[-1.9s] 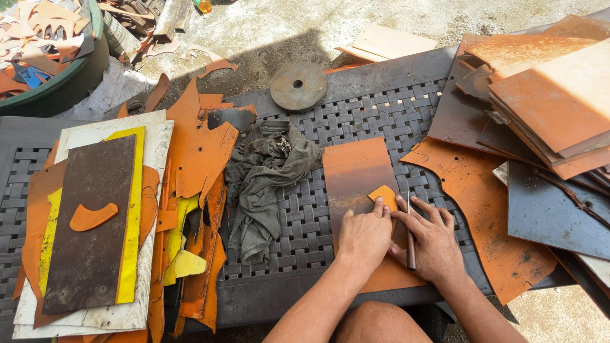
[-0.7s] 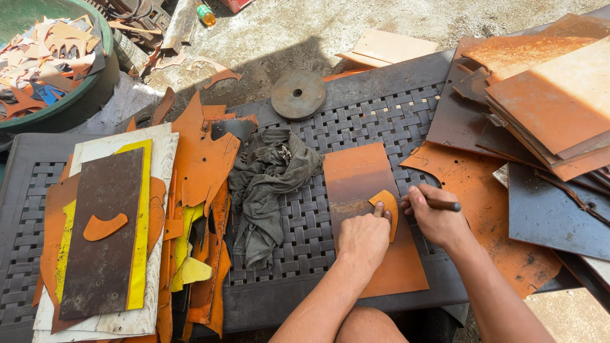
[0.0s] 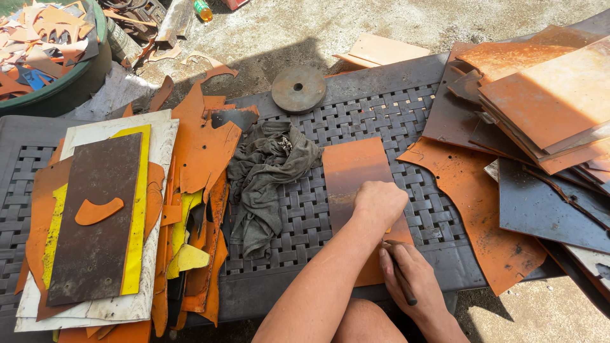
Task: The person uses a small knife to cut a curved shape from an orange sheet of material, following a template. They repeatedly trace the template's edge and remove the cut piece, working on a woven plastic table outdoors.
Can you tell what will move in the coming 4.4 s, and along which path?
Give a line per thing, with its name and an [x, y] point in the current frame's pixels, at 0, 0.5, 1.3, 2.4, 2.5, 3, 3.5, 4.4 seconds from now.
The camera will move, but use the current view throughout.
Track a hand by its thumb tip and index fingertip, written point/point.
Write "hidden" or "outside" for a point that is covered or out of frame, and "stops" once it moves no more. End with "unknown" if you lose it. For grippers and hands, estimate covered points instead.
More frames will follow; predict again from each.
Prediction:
small curved orange template: [388, 227] [386, 225] [383, 221] [380, 215] [382, 205] [384, 204] [380, 205] [352, 249]
wooden-handled pointed knife: [397, 272] [391, 269] [384, 176] [359, 182] [369, 159] [382, 153] [379, 154] [486, 302]
left hand: [384, 208]/[386, 208] [388, 212]/[389, 211] [403, 231]/[396, 227] [401, 228]/[388, 216] [401, 228]/[388, 213] [394, 225]/[386, 202] [396, 229]/[384, 211] [355, 287]/[350, 261]
right hand: [383, 257]/[386, 245] [380, 254]/[382, 236] [362, 186]/[374, 201] [339, 185]/[354, 186] [349, 165]/[361, 177] [363, 156]/[371, 172] [360, 158]/[369, 174] [467, 291]/[468, 281]

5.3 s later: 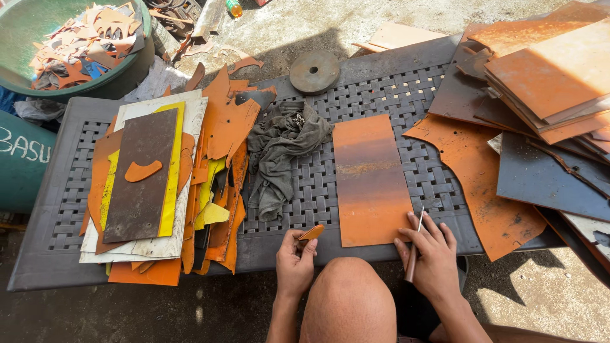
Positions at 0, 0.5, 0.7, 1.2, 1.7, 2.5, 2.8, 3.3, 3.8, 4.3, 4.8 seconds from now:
small curved orange template: [312, 233] [347, 222] [349, 221] [353, 221] [344, 221] [364, 210] [365, 203] [344, 204] [341, 209] stops
wooden-handled pointed knife: [415, 248] [417, 247] [414, 246] [397, 252] [367, 241] [381, 211] [392, 202] [382, 206] [370, 209] [375, 218] [376, 218]
left hand: [316, 239]/[312, 238] [332, 219]/[338, 207] [349, 237]/[341, 213] [366, 239]/[346, 213] [333, 226]/[319, 212] [356, 238]/[324, 201] [344, 228]/[319, 198] [336, 226]/[324, 201] [348, 236]/[332, 210] [342, 229]/[335, 208] [344, 230]/[337, 206]
right hand: [399, 243]/[406, 232] [397, 241]/[406, 232] [394, 242]/[403, 231] [372, 253]/[384, 246] [346, 238]/[362, 229] [369, 221]/[382, 210] [378, 206]/[384, 204] [360, 212]/[377, 210] [350, 228]/[366, 213] [354, 236]/[372, 221] [356, 235]/[372, 222]

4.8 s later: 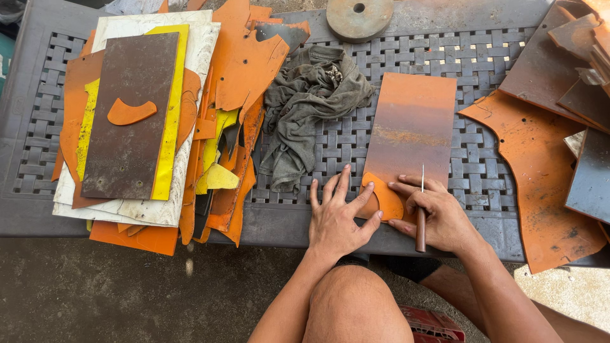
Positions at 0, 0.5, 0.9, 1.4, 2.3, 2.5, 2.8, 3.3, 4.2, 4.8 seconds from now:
left hand: [379, 217]/[373, 188] [375, 211]/[372, 188] [373, 212]/[372, 188] [376, 213]/[371, 189] [382, 217]/[371, 187] [384, 216]/[371, 190] [385, 215]/[374, 188] [384, 216]/[376, 191] [368, 204]/[375, 190] [374, 208]/[375, 192]

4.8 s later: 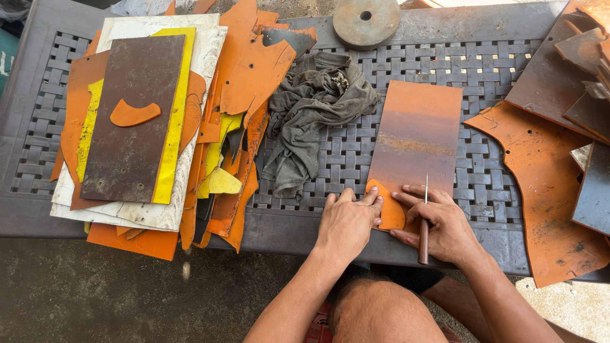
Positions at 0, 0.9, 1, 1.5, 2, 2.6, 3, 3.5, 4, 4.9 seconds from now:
wooden-handled pointed knife: [424, 221] [425, 221] [425, 221] [426, 223] [426, 222] [427, 221] [432, 221] [434, 214] [432, 222] [430, 172]
left hand: [377, 218]/[379, 201] [378, 223]/[379, 203] [378, 223]/[379, 203] [376, 222]/[378, 203] [376, 222]/[378, 204] [378, 220]/[380, 201] [386, 225]/[380, 202] [385, 233]/[381, 215] [387, 231]/[382, 206] [380, 228]/[376, 218]
right hand: [395, 237]/[415, 224] [395, 239]/[414, 225] [395, 240]/[414, 224] [397, 242]/[412, 225] [396, 238]/[413, 224] [397, 235]/[415, 222] [404, 231]/[422, 218] [403, 225]/[419, 215] [403, 230]/[420, 219] [409, 161]/[396, 176]

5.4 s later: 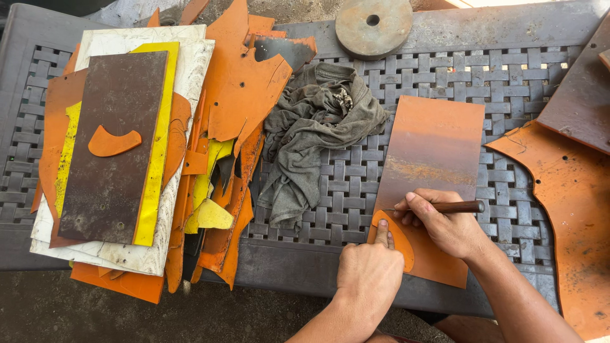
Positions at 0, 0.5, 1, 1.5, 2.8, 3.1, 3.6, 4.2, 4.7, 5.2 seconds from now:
small curved orange template: [398, 238] [396, 237] [401, 249] hidden [377, 252] [381, 260] [383, 243] [381, 243] [382, 239] [390, 254]
wooden-handled pointed knife: [437, 208] [452, 273] [463, 328] [439, 317] [361, 222] [357, 228] [358, 189] [357, 182] [394, 170] [474, 294]
left hand: [385, 266]/[376, 264] [384, 255]/[377, 258] [387, 246]/[384, 249] [397, 257]/[397, 254] [414, 284]/[412, 276] [412, 282]/[407, 273] [408, 269]/[394, 256] [406, 272]/[391, 252] [398, 265]/[390, 253] [403, 322]/[363, 257]
right hand: [410, 195]/[399, 211] [431, 251]/[424, 256] [439, 296]/[420, 291] [411, 285]/[402, 287] [339, 240]/[358, 248] [349, 249]/[358, 242] [331, 199]/[353, 212] [336, 191]/[359, 205] [368, 175]/[380, 192] [447, 280]/[460, 264]

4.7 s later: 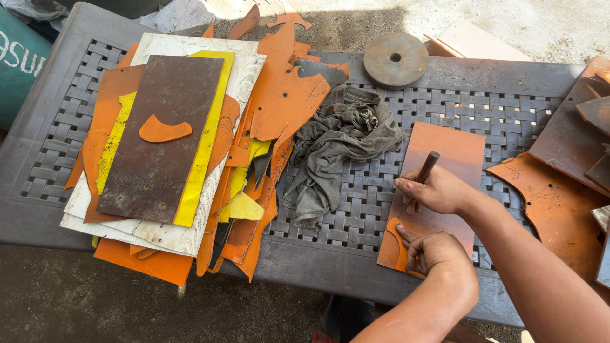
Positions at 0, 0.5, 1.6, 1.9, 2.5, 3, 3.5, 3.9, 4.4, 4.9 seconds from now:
small curved orange template: [402, 244] [416, 253] [421, 247] [441, 245] [442, 250] [445, 250] [445, 247] [447, 248] [445, 248] [442, 237]
wooden-handled pointed knife: [421, 179] [494, 293] [487, 293] [505, 285] [487, 292] [487, 288] [486, 285] [487, 285] [483, 287] [516, 227]
left hand: [417, 268]/[409, 258] [428, 317]/[389, 256] [414, 262]/[415, 234] [443, 278]/[429, 240] [440, 282]/[433, 236] [443, 283]/[439, 244] [451, 282]/[437, 242] [449, 284]/[438, 242] [443, 280]/[438, 241] [445, 273]/[438, 270]
right hand: [397, 182]/[405, 199] [468, 280]/[481, 266] [472, 280]/[473, 264] [479, 279]/[480, 258] [452, 293]/[461, 264] [451, 291]/[460, 263] [456, 290]/[459, 261] [460, 292]/[462, 260] [462, 294]/[460, 268] [497, 206]/[470, 212]

